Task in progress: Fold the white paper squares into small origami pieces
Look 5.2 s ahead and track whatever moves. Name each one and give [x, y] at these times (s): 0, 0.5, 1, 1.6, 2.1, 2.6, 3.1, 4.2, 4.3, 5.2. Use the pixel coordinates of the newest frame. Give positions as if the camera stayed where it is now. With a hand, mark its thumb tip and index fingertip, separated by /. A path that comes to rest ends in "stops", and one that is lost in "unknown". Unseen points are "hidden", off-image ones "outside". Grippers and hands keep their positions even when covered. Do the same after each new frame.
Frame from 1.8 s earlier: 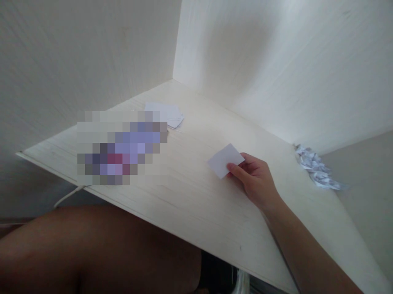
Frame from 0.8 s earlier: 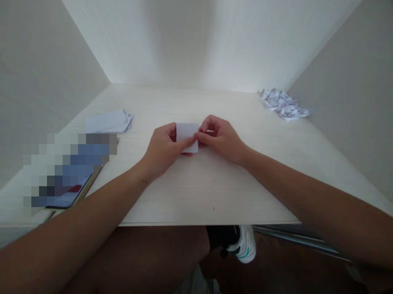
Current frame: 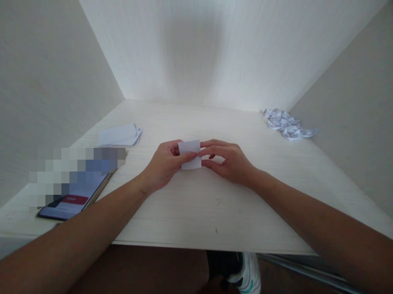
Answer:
small white paper square: [190, 154] [192, 152] [193, 151] [196, 151] [198, 154] [197, 158] [197, 162] [198, 158] stops
right hand: [202, 161]/[196, 158] [202, 154]/[201, 156] [202, 156]/[202, 159] [200, 154]/[205, 155] [199, 152]/[206, 153] [201, 153]/[202, 152] [199, 155]/[201, 153] [199, 158]/[203, 148] stops

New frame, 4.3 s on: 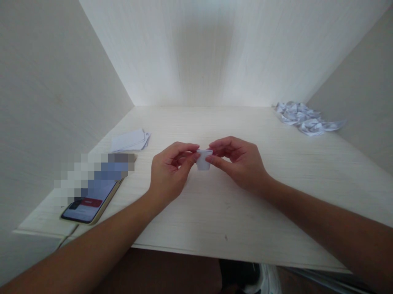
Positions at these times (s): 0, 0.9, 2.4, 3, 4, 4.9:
small white paper square: [204, 159] [204, 160] [204, 159] [203, 160] [204, 161] [205, 170]
left hand: [201, 154]/[199, 148] [203, 155]/[195, 147] [204, 155]/[193, 144] [203, 153]/[190, 140] [204, 154]/[188, 142] [206, 162]/[194, 150]

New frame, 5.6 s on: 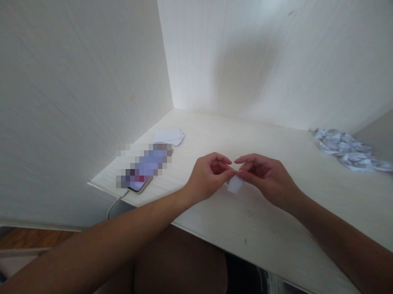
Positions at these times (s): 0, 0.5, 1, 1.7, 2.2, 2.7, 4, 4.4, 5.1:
small white paper square: [235, 183] [236, 182] [234, 188] [232, 195] [232, 196] [230, 199] [228, 200] [227, 200] [236, 183]
left hand: [240, 174]/[231, 165] [238, 174]/[231, 165] [238, 180]/[228, 170] [239, 186]/[226, 175] [238, 187]/[228, 176] [242, 198]/[236, 180] [241, 199]/[236, 181] [240, 200]/[239, 177] [241, 198]/[239, 179]
right hand: [235, 172]/[234, 164] [235, 172]/[236, 166] [234, 174]/[239, 186] [231, 178]/[241, 193] [230, 178]/[238, 192] [230, 180]/[236, 192] [231, 182]/[235, 195] [229, 181]/[239, 197] [238, 169]/[247, 185]

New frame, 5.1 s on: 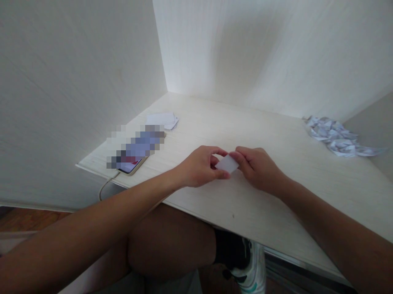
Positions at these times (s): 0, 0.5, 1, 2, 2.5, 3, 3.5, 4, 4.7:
small white paper square: [227, 165] [233, 161] [227, 170] [230, 155] [231, 163] [229, 164] [235, 160] [234, 160] [219, 168]
left hand: [231, 178]/[231, 162] [234, 175]/[225, 148] [231, 182]/[232, 161] [227, 160]/[225, 160] [231, 173]/[236, 160] [227, 174]/[243, 159] [227, 170]/[245, 160] [231, 169]/[237, 159] [213, 162]/[215, 156]
right hand: [230, 151]/[238, 166] [235, 149]/[247, 164] [228, 158]/[238, 171] [226, 167]/[226, 154] [224, 165]/[217, 154] [224, 167]/[214, 143] [230, 165]/[227, 133] [230, 168]/[226, 136] [227, 166]/[219, 161]

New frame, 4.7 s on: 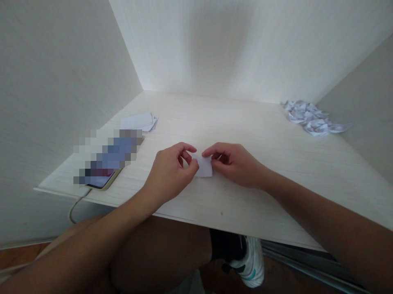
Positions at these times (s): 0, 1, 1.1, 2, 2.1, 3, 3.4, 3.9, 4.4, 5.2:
small white paper square: [203, 165] [195, 168] [195, 168] [199, 171] stops
left hand: [195, 160]/[197, 153] [193, 160]/[190, 157] [195, 159]/[191, 157] [185, 168]/[197, 168] [185, 169]/[196, 169] [186, 166]/[198, 169] [188, 166]/[199, 169] stops
right hand: [210, 162]/[202, 158] [206, 168]/[203, 178] [206, 169]/[202, 179] unknown

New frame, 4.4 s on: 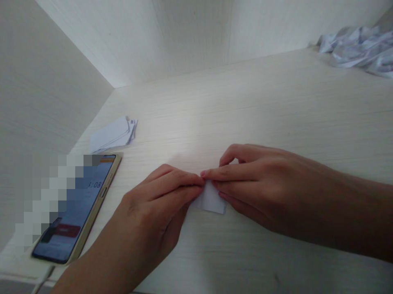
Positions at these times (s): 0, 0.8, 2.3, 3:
left hand: [191, 193]/[208, 194] [190, 194]/[211, 193] [185, 250]/[191, 209] [220, 245]/[214, 212]
right hand: [219, 185]/[218, 196] [228, 184]/[214, 189] [227, 188]/[211, 183] [214, 183]/[206, 162]

